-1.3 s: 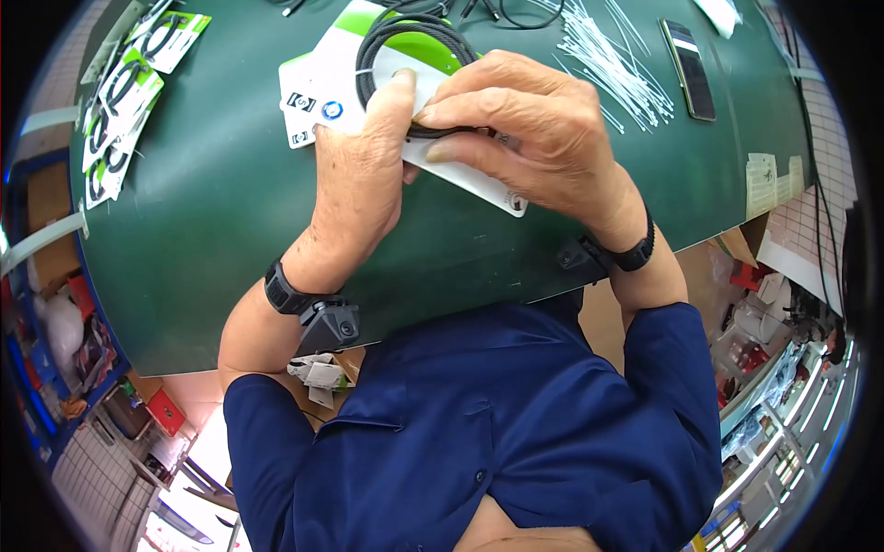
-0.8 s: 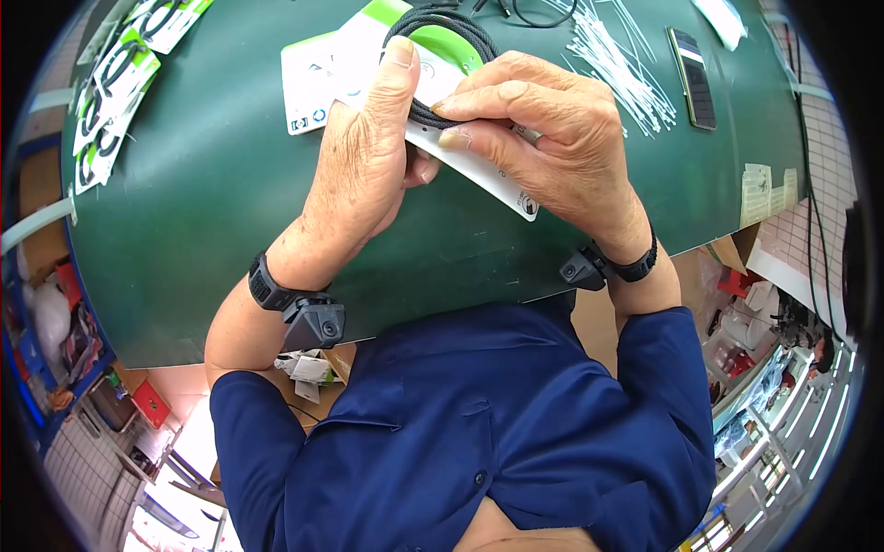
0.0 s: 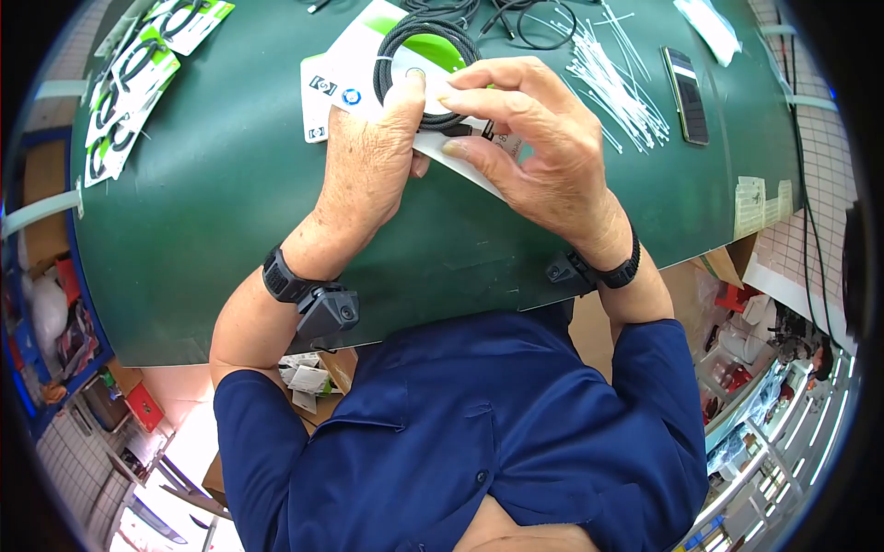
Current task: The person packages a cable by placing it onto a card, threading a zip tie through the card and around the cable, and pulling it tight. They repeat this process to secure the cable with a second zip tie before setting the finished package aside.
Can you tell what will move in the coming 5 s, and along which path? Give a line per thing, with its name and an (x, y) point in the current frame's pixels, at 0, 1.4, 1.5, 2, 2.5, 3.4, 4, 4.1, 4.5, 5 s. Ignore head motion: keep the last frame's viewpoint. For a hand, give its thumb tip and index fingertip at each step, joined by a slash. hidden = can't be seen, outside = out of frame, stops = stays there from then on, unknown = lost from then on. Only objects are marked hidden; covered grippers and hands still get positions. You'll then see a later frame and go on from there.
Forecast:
green and white packaging card: (428, 97) (420, 71) (407, 84) (529, 271) (530, 271) (523, 287) (522, 291) (522, 291) (524, 274) outside
coiled black cable: (428, 76) (381, 53) (388, 82) (598, 328) (611, 335) (618, 346) (622, 343) (624, 346) (630, 318) outside
white zip tie: hidden (638, 108) (643, 105) (587, 54) (607, 97) (580, 216) (529, 241) (532, 234) hidden hidden
left hand: (425, 74)/(431, 76) (385, 70)/(366, 49) (383, 95)/(365, 73) (493, 264)/(529, 236) (497, 259)/(541, 244) (502, 261)/(541, 251) (493, 265)/(538, 253) (489, 266)/(534, 254) (497, 265)/(536, 233) outside
right hand: (454, 136)/(450, 103) (640, 103)/(640, 99) (644, 90)/(638, 83) (592, 41)/(564, 24) (594, 107)/(571, 85) (540, 225)/(540, 200) (530, 237)/(525, 229) (531, 238)/(528, 227) (584, 146)/(589, 98) (528, 112)/(528, 99)

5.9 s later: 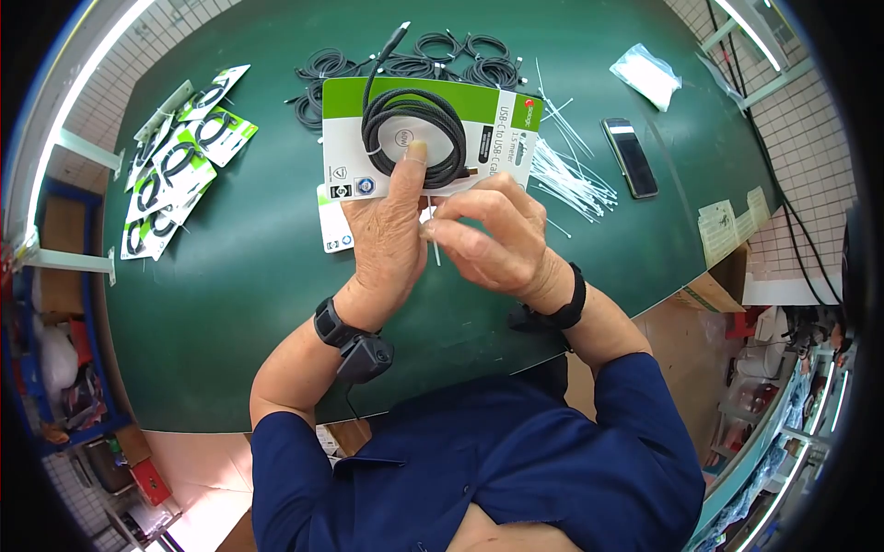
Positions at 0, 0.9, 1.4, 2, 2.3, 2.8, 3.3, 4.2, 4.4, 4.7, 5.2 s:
green and white packaging card: (431, 135) (438, 149) (439, 147) (435, 145) (436, 144) (455, 158) (449, 147) stops
coiled black cable: (414, 138) (441, 141) (445, 140) (433, 137) (435, 137) (457, 149) stops
white zip tie: (432, 228) (437, 213) (451, 226) (440, 244) (449, 247) (478, 162) (467, 159) (464, 202) stops
left hand: (418, 148)/(394, 123) (426, 158)/(408, 134) (435, 153)/(419, 135) (428, 152)/(427, 142) (427, 152)/(427, 140) (450, 168)/(443, 156) (448, 166)/(444, 159) (445, 164)/(440, 159) (446, 167)/(440, 160) (447, 166)/(439, 155) (450, 169)/(439, 153)
right hand: (439, 226)/(432, 227) (451, 202)/(445, 193) (457, 206)/(452, 198) (438, 231)/(441, 228) (438, 229)/(447, 225) (466, 179)/(480, 161) (474, 177)/(463, 165) (474, 217)/(466, 205) (476, 211)/(471, 199) (472, 203)/(472, 195) (470, 202)/(471, 198)

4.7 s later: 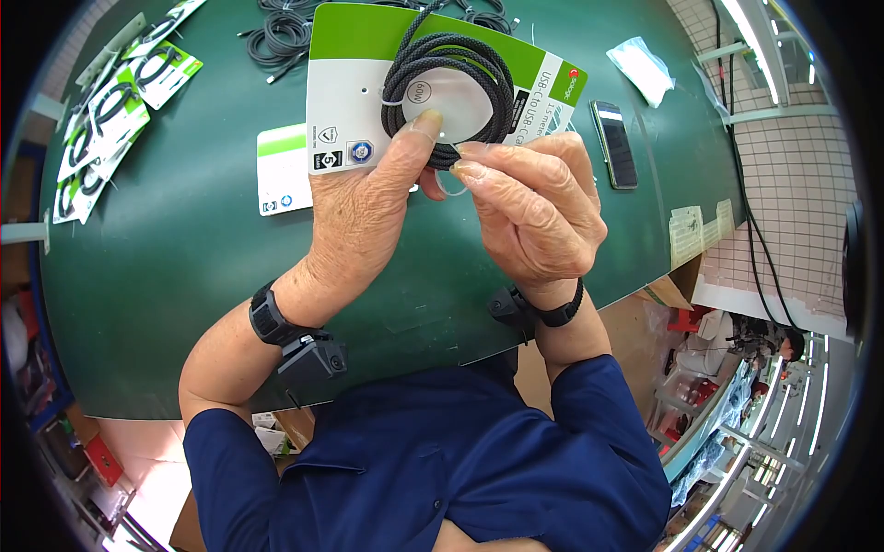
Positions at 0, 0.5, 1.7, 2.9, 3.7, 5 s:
green and white packaging card: (445, 94) (443, 97) (442, 107) (498, 189) (466, 217) (411, 220)
coiled black cable: (447, 99) (449, 100) (440, 111) (492, 200) (480, 248) (397, 242)
white zip tie: (450, 177) (449, 174) hidden hidden (488, 191) hidden
left hand: (435, 122)/(422, 106) (437, 126)/(422, 103) (423, 135)/(409, 102) (468, 193)/(471, 172) (463, 186)/(458, 186) (360, 241)/(389, 186)
right hand: (459, 174)/(466, 166) (458, 173)/(465, 170) (465, 178)/(475, 158) (500, 165)/(457, 140) (507, 163)/(520, 175) (426, 216)/(431, 186)

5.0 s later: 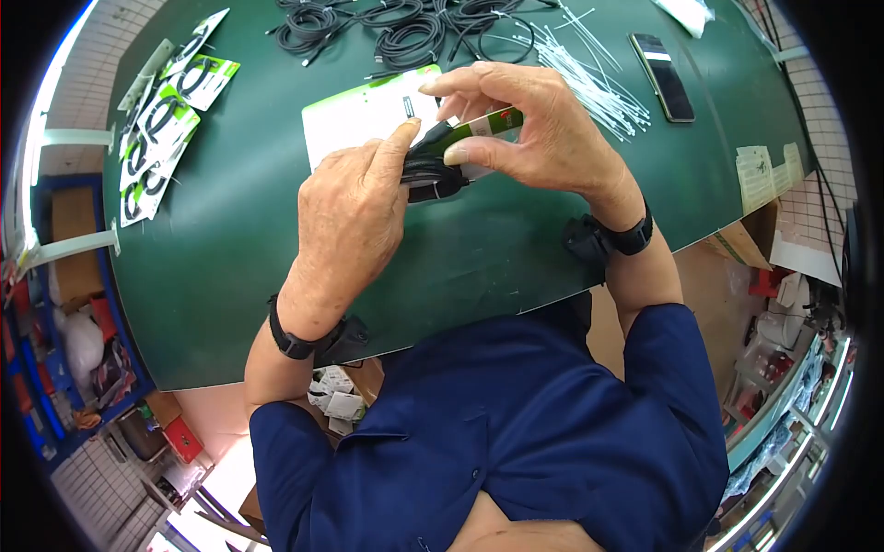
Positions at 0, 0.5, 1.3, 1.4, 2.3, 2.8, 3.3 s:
green and white packaging card: (439, 155) (420, 170) (431, 165) (431, 164) (444, 156) (441, 161) (474, 186)
coiled black cable: (428, 177) (421, 190) (429, 180) (429, 179) (433, 173) (430, 178) (468, 198)
white zip tie: hidden (424, 186) (424, 158) (424, 157) (427, 151) (421, 155) (463, 161)
white zip tie: (569, 133) (569, 133) (569, 133) (569, 133) (548, 128) (537, 126) (506, 86)
left hand: (399, 184)/(414, 126) (401, 190)/(398, 155) (402, 190)/(405, 174) (401, 188)/(404, 173) (398, 178)/(403, 165) (398, 185)/(400, 174) (434, 197)/(439, 188)
right hand: (450, 147)/(449, 117) (446, 166)/(450, 150) (451, 175)/(460, 160) (451, 174)/(460, 158) (513, 122)/(524, 103) (554, 137)/(565, 135) (509, 73)/(487, 65)

